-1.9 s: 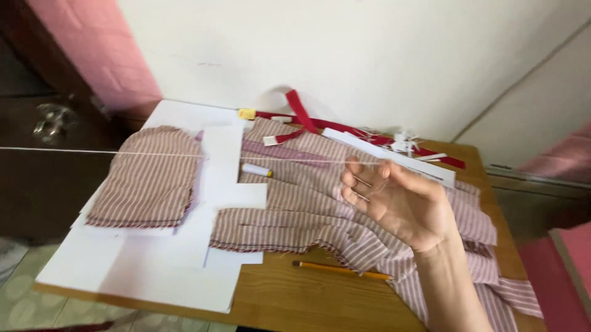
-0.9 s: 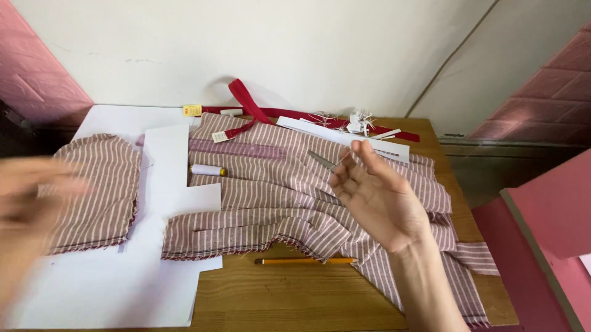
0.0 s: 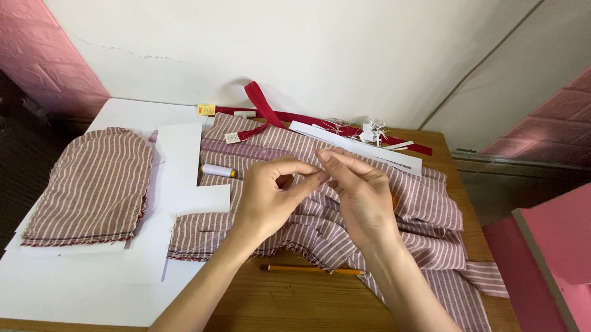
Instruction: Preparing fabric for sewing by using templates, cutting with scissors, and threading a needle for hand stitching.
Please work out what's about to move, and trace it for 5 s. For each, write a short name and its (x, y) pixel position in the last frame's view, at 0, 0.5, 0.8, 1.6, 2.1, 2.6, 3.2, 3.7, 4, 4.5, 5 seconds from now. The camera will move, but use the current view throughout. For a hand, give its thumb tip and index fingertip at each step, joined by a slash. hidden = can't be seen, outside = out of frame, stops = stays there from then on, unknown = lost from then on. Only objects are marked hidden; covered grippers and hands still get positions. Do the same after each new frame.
needle with white thread: (324, 169) (303, 175) (295, 176) (300, 178) (302, 179) (297, 176) (295, 185) (301, 186) (300, 188) (306, 186) (307, 187)
left hand: (324, 179)/(323, 175) (293, 167)/(298, 164) (287, 161)/(294, 158) (289, 181)/(293, 179) (299, 190)/(299, 187) (298, 183)/(301, 180) (293, 179)/(296, 174) (298, 187)/(299, 182) (300, 185)/(300, 185) (304, 181)/(303, 184) (305, 187)/(302, 185)
right hand: (321, 153)/(321, 150) (323, 188)/(310, 186) (297, 206)/(303, 198) (313, 170)/(305, 173) (305, 167)/(301, 173) (300, 173)/(293, 172) (296, 199)/(300, 185) (295, 195)/(296, 191) (300, 203)/(295, 201) (309, 198)/(304, 197) (308, 196)/(304, 194)

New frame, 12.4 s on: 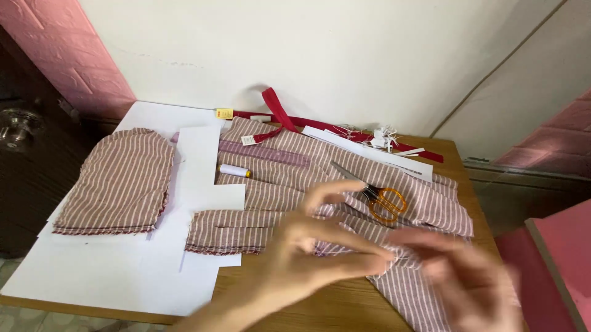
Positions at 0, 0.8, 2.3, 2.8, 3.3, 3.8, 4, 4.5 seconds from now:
needle with white thread: (392, 251) hidden hidden hidden (305, 181) (301, 187) (300, 186) hidden
large pink striped fabric with a slit: (337, 210) (324, 216) (329, 199) (334, 189) (351, 174) (355, 186) (355, 186) (344, 191)
left hand: (368, 265)/(370, 244) (212, 234)/(196, 220) (243, 207)/(240, 184) (265, 187)/(267, 177) (289, 178)/(290, 168) (289, 174)/(288, 169) (288, 172)/(289, 170) (277, 175)/(275, 164)

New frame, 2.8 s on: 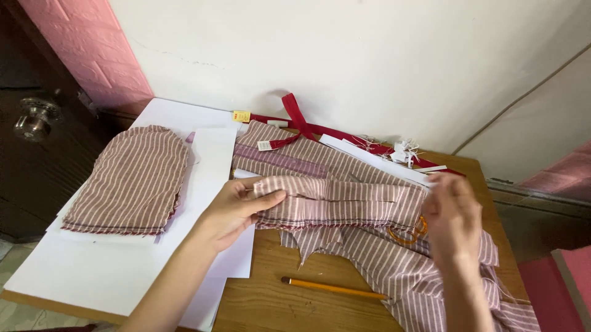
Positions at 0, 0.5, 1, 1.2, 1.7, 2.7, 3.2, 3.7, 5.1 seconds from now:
large pink striped fabric with a slit: (356, 205) (375, 191) (378, 204) (378, 204) (365, 207) (369, 211) (367, 208) (370, 205) (361, 205)
orange-handled scissors: (399, 224) (399, 224) (399, 224) (399, 224) (399, 224) (429, 223) (564, 306) (372, 275) (355, 237)
left hand: (283, 198)/(285, 187) (309, 191)/(310, 179) (309, 187)/(307, 180) (309, 184)/(309, 182) (296, 186)/(294, 173) (280, 172)/(279, 165) (298, 198)/(299, 178) (305, 208)/(309, 192) (304, 202)/(307, 194)
right hand: (442, 182)/(428, 180) (336, 207)/(333, 196) (324, 212)/(322, 206) (324, 213)/(321, 205) (359, 269)/(352, 270) (459, 250)/(462, 239) outside/(535, 316) (369, 306)/(371, 310) (381, 288)/(382, 255)

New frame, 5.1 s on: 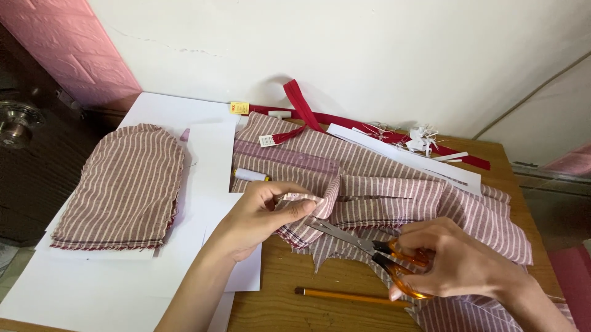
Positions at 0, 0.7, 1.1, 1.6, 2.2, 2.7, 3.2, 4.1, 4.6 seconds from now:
orange-handled scissors: (374, 249) (377, 246) (361, 239) (357, 236) (359, 236) (363, 230) (364, 226) (360, 226) (364, 228)
left hand: (313, 210)/(315, 199) (314, 218)/(319, 195) (315, 219)/(318, 198) (311, 210)/(314, 190) (307, 196)/(310, 184) (306, 192)/(307, 181) (303, 188)/(300, 175) (316, 210)/(318, 172) (314, 210)/(318, 168)
right hand: (401, 295)/(399, 257) (401, 290)/(399, 248) (382, 280)/(376, 231) (382, 271)/(373, 234) (387, 270)/(378, 235) (389, 266)/(382, 236) (389, 258)/(384, 233) (375, 269)/(377, 224) (383, 269)/(381, 224)

